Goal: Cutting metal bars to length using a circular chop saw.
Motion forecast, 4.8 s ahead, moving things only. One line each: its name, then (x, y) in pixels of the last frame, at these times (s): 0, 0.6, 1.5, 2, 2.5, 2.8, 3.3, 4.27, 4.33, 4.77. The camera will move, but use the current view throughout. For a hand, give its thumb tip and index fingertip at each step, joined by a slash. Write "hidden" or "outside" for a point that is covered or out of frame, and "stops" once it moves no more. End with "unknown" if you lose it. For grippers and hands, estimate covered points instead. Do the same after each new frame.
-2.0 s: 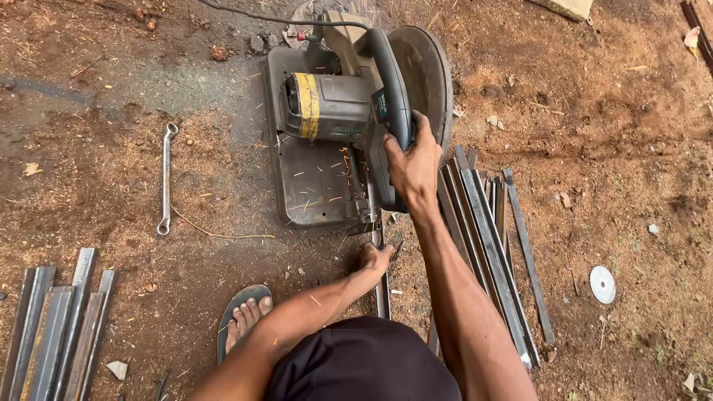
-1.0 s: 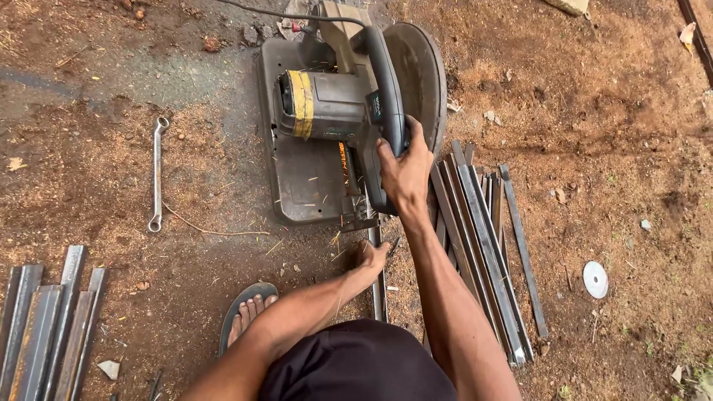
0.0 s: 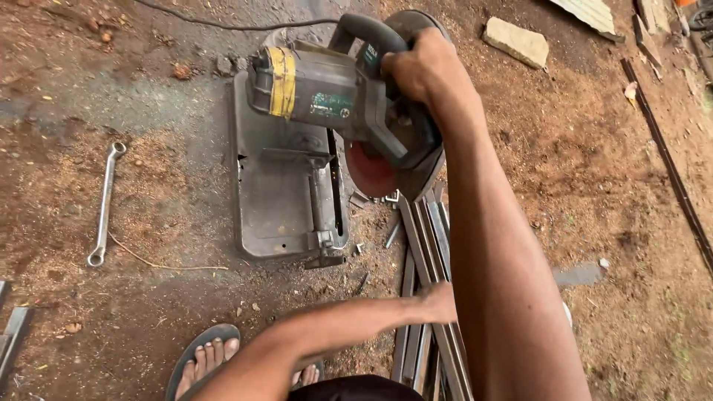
chop saw with yellow-taped motor: (362, 98) (353, 104) (358, 127) (355, 128) (357, 133) (357, 133) (361, 134) stops
grey steel angle bar: (490, 290) (353, 304) (351, 278) (357, 278) (358, 285) (358, 286) (360, 287) (364, 291) stops
left hand: (441, 306)/(439, 308) (350, 347)/(348, 336) (352, 311)/(341, 303) (373, 328)/(365, 322) (364, 309)/(352, 305) (366, 314)/(353, 307) (355, 291)/(365, 292) (367, 305)/(357, 306) (366, 312)/(355, 312) (368, 321)/(359, 310)
right hand: (385, 62)/(387, 51) (375, 64)/(383, 46) (379, 137)/(401, 125) (373, 141)/(395, 126) (376, 152)/(396, 134) (377, 154)/(394, 137) (379, 160)/(395, 140) (378, 167)/(395, 146) stops

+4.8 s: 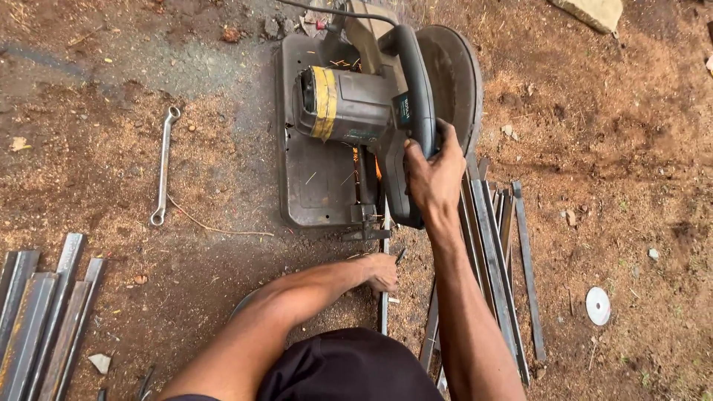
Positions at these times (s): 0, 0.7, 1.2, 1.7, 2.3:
chop saw with yellow-taped motor: (397, 111) (394, 114) (394, 116) (394, 112) (388, 97)
left hand: (385, 289)/(378, 278) (386, 289)/(376, 280) (389, 284)/(378, 277) (388, 259)/(381, 261) (371, 283)/(369, 275)
right hand: (412, 144)/(433, 123) (409, 147)/(429, 128) (407, 148)/(428, 130) (408, 150)/(430, 130) (409, 96)/(444, 77)

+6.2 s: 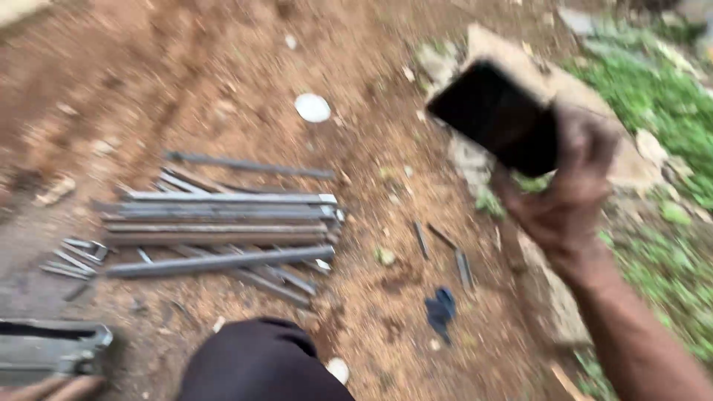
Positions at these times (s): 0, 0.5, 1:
black smartphone: (496, 117) outside (427, 45)
right hand: (508, 157)/(560, 109) (490, 95)/outside (458, 147)/outside

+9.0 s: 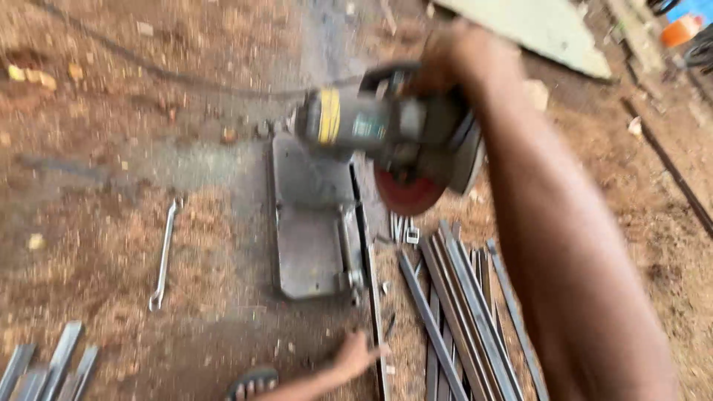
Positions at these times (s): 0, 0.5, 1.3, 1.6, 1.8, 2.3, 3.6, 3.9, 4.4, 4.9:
chop saw with yellow-taped motor: (399, 125) (381, 168) (369, 184) (365, 185) (365, 183) (372, 185) (369, 190) stops
rusty steel angle bar: (377, 312) (379, 317) (383, 334) (380, 335) (380, 333) (382, 326) (385, 331) stops
left hand: (386, 341)/(368, 344) (385, 319)/(375, 318) (386, 323)/(380, 322) (384, 324)/(380, 324) (386, 324)/(379, 323) (387, 324)/(382, 325) (390, 331)/(385, 329) (388, 337)/(374, 316) (400, 362)/(381, 346) (407, 364)/(382, 346)
right hand: (388, 59)/(431, 47) (396, 145)/(431, 133) (379, 187)/(404, 182) (376, 189)/(400, 182) (373, 189)/(397, 181) (374, 193)/(396, 185) (374, 207)/(391, 192) (374, 208)/(391, 193) stops

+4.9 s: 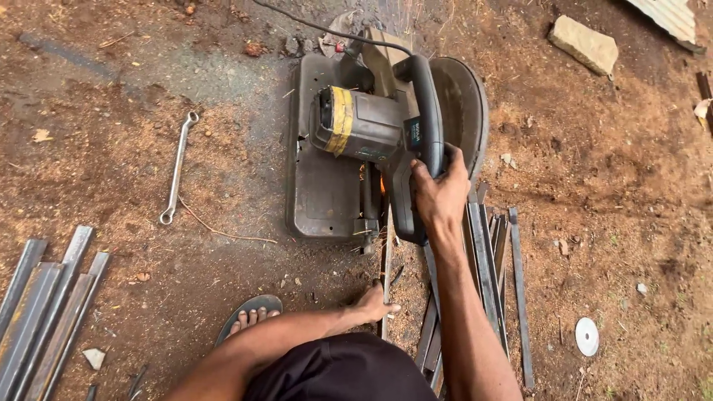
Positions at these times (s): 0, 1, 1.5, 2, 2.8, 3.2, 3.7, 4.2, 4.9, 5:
chop saw with yellow-taped motor: (405, 133) (407, 134) (407, 136) (409, 136) (442, 112) (439, 110) (436, 104) (438, 109) (419, 144) (421, 141)
rusty steel angle bar: (387, 273) (387, 277) (387, 278) (390, 280) (380, 281) (379, 278) (567, 356) (378, 298) (378, 279) (379, 272)
left hand: (400, 307)/(380, 285) (405, 309)/(379, 286) (403, 309)/(377, 282) (394, 306)/(379, 279) (375, 311)/(371, 290) (390, 313)/(372, 298) (497, 372)/(499, 356) (379, 342)/(372, 332) (374, 326)/(374, 305) (374, 326)/(372, 306)
right hand: (418, 163)/(440, 147) (416, 166)/(437, 151) (414, 169)/(435, 155) (415, 170)/(437, 157) (475, 79)/(477, 73) (473, 76)/(472, 75) (472, 67)/(469, 68) (465, 73)/(471, 67) (431, 152)/(454, 141) (432, 152)/(457, 141)

